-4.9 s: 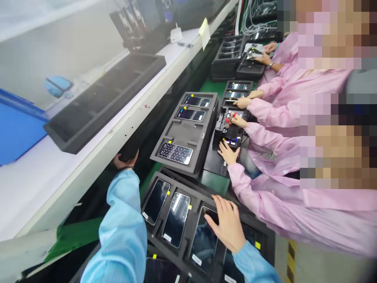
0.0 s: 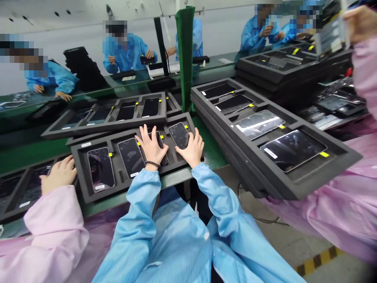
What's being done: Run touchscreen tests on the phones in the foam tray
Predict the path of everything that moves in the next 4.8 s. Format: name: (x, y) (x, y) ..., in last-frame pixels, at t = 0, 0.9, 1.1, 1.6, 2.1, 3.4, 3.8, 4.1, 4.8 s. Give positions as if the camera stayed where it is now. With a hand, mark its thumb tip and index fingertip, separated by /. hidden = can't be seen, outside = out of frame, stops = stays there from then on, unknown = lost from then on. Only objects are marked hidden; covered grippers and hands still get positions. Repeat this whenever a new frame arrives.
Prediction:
left hand: (164, 145)/(156, 128) (152, 167)/(152, 157) (154, 165)/(156, 155) (153, 162)/(148, 150) (142, 164)/(150, 156) (142, 166)/(140, 157) (146, 146)/(145, 137) (148, 147)/(147, 138) (152, 143)/(153, 135)
right hand: (178, 147)/(189, 134) (188, 143)/(185, 138) (187, 144)/(184, 146) (184, 147)/(181, 136) (192, 137)/(186, 141) (191, 143)/(191, 146) (175, 133)/(173, 129) (174, 133)/(171, 128) (179, 133)/(177, 127)

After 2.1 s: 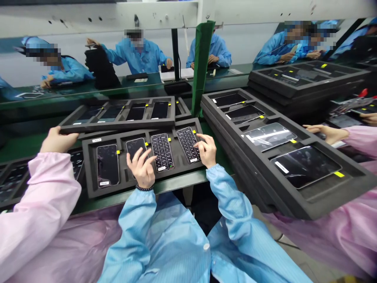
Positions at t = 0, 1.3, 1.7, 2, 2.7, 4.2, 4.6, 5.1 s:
left hand: (149, 165)/(157, 157) (148, 167)/(146, 158) (153, 147)/(153, 138) (155, 148)/(155, 139) (160, 144)/(161, 136) (154, 162)/(152, 150) (158, 158)/(156, 147) (160, 156)/(158, 146)
right hand: (200, 142)/(193, 146) (198, 149)/(197, 151) (183, 137)/(181, 133) (182, 137)/(179, 132) (187, 137)/(185, 131) (192, 145)/(190, 139) (189, 146)/(188, 138) (182, 148)/(180, 141)

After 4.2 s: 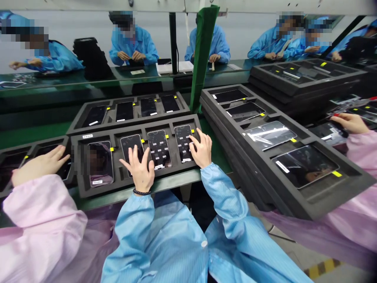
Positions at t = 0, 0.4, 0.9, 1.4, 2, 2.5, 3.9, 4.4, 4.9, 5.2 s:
left hand: (151, 160)/(149, 148) (156, 156)/(153, 144) (157, 154)/(155, 143) (154, 159)/(151, 146) (156, 162)/(155, 150) (155, 161)/(153, 148) (140, 175)/(139, 164) stops
right hand: (191, 143)/(188, 137) (188, 144)/(187, 135) (181, 145)/(178, 138) (193, 149)/(190, 142) (180, 153)/(177, 145) (182, 148)/(181, 139) (160, 172)/(158, 170) (171, 167)/(167, 166) (193, 154)/(187, 150) (195, 154)/(190, 150)

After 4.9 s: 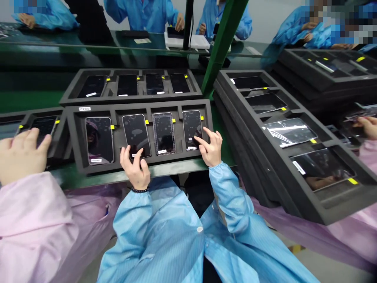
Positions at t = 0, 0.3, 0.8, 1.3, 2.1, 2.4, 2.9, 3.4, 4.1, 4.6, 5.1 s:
left hand: (143, 160)/(143, 149) (143, 160)/(143, 149) (143, 160)/(144, 150) (154, 153)/(156, 142) (193, 146)/(190, 130) (159, 147)/(152, 135) (163, 151)/(158, 136) (161, 132)/(162, 121) (173, 123)/(174, 115) (165, 126)/(165, 116) (158, 125)/(156, 115)
right hand: (201, 144)/(194, 139) (203, 143)/(197, 139) (202, 149)/(195, 150) (214, 141)/(204, 136) (208, 140)/(203, 133) (208, 139)/(204, 133) (208, 139)/(204, 133) (204, 128)/(200, 122) (187, 120)/(184, 115) (196, 120)/(193, 115) (202, 119)/(200, 113)

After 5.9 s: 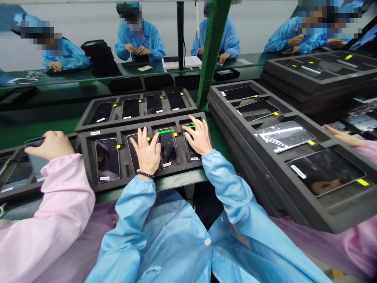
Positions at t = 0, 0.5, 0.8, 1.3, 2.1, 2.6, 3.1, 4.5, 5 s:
left hand: (158, 143)/(158, 134) (160, 144)/(159, 135) (160, 149)/(159, 141) (162, 162)/(161, 153) (156, 169)/(161, 169) (149, 177)/(149, 165) stops
right hand: (185, 133)/(183, 129) (185, 136)/(182, 131) (186, 141)/(183, 136) (189, 154)/(185, 149) (188, 158)/(188, 161) (203, 136)/(201, 130) (199, 138)/(198, 133) (208, 159)/(203, 158) (208, 153)/(204, 158)

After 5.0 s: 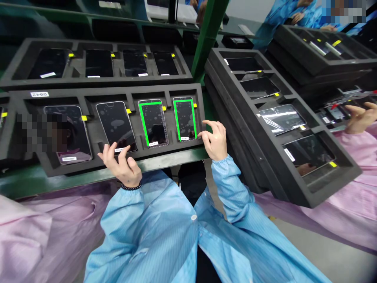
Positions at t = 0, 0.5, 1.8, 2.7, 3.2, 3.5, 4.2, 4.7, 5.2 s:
right hand: (202, 132)/(197, 138) (185, 142)/(180, 139) (185, 140)/(179, 140) (201, 136)/(196, 140) (185, 137)/(180, 138) (155, 150)/(151, 147) (150, 148)/(148, 147) (157, 147)/(157, 147) (168, 140)/(171, 145)

